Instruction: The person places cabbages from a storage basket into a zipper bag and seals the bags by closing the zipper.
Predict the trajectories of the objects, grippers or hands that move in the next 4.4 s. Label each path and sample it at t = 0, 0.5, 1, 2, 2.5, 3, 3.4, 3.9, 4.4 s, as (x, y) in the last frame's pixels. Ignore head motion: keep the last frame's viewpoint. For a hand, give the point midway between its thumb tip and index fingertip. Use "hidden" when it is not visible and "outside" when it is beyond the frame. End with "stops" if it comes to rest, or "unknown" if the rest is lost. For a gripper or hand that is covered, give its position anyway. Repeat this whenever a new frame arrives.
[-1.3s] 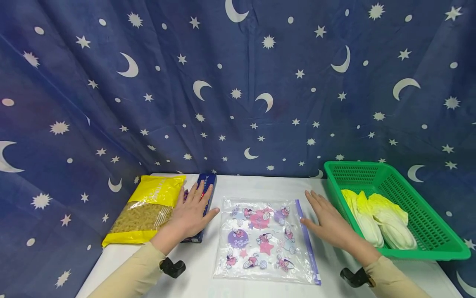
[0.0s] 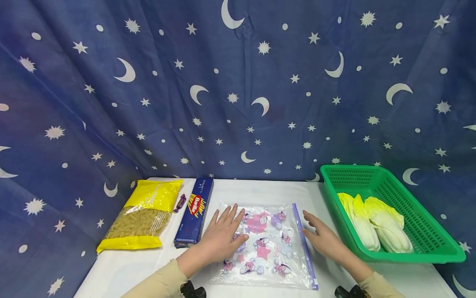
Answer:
clear printed zipper bag: (262, 245) (262, 245) (262, 245) (261, 243) (260, 243) (257, 241) (255, 240) (251, 231) (250, 226)
left hand: (245, 222) (268, 230) (287, 236) (301, 238) (301, 240) (289, 232) (288, 234) (287, 232) (281, 226)
right hand: (303, 219) (308, 225) (310, 228) (316, 230) (315, 230) (307, 229) (297, 226) (293, 226) (288, 221)

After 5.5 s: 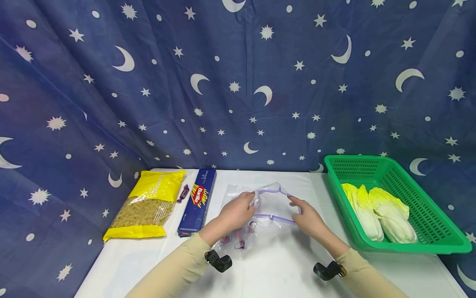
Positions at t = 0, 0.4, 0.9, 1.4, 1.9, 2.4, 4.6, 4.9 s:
napa cabbage: (393, 215) (393, 215) (393, 215) (393, 215) (393, 215) (393, 215) hidden (399, 189)
left hand: (254, 200) (254, 201) (254, 202) (258, 200) (262, 202) (264, 201) (269, 200) (269, 199)
right hand: (292, 206) (289, 203) (285, 206) (287, 205) (291, 204) (352, 178) unknown

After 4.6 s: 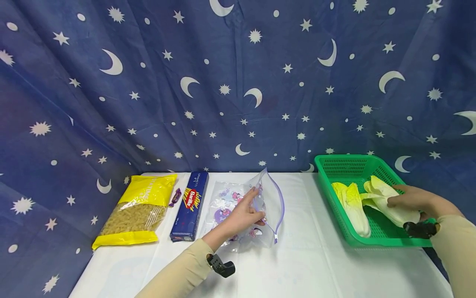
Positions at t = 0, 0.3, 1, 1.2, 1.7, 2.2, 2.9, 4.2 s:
napa cabbage: hidden (385, 186) (344, 168) (329, 167) (296, 174) (284, 194) (284, 209) (279, 207)

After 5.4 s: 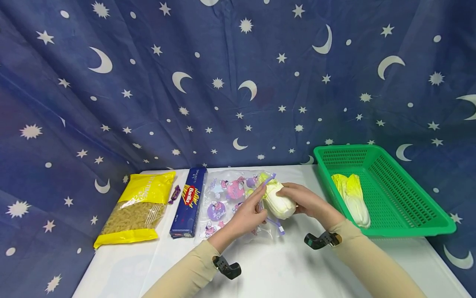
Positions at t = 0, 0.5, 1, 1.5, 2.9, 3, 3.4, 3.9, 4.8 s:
napa cabbage: (274, 197) (270, 197) (269, 198) (266, 198) (264, 199) stops
left hand: (265, 198) (266, 198) (266, 197) (266, 196) (262, 193) (262, 193) (261, 194) stops
right hand: (276, 190) (272, 193) stops

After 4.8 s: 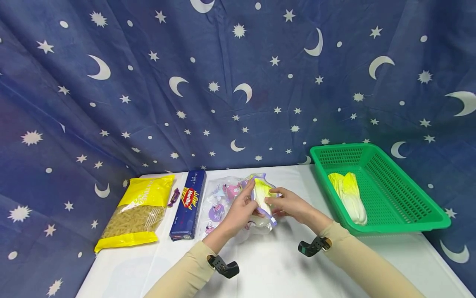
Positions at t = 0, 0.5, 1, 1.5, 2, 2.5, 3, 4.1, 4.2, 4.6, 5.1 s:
clear printed zipper bag: (240, 206) (241, 206) (246, 205) (249, 195) (249, 182) (245, 177) (239, 177) (239, 187) (239, 188) (243, 189) (244, 188)
napa cabbage: (260, 200) (260, 200) (256, 191) (253, 186) (249, 180) (244, 182) (237, 190) (228, 202) (229, 203) stops
left hand: (255, 192) (251, 188) (240, 179) (235, 171) (231, 156) (225, 145) (221, 142) (234, 154) (235, 154) (241, 156) (240, 158)
right hand: (267, 195) (272, 201) (274, 181) (270, 168) (267, 156) (262, 148) (259, 149) (269, 167) (271, 168) (278, 170) (315, 160)

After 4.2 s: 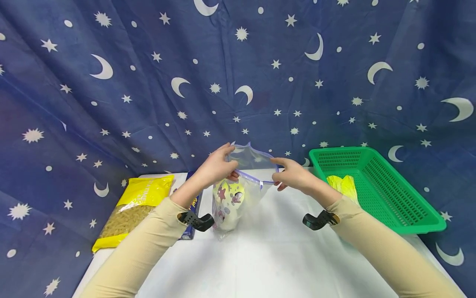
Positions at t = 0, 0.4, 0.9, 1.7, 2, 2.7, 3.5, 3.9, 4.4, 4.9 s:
napa cabbage: (347, 194) (347, 194) (347, 194) (347, 194) (347, 194) (345, 199) (347, 197) (354, 181) (347, 156) (324, 153)
left hand: (236, 155) (241, 157) (240, 158) (245, 159) (246, 161) stops
right hand: (271, 169) (277, 171) (314, 162) (354, 185) (353, 193) (347, 207) (353, 197) (362, 178) (357, 156) (335, 152)

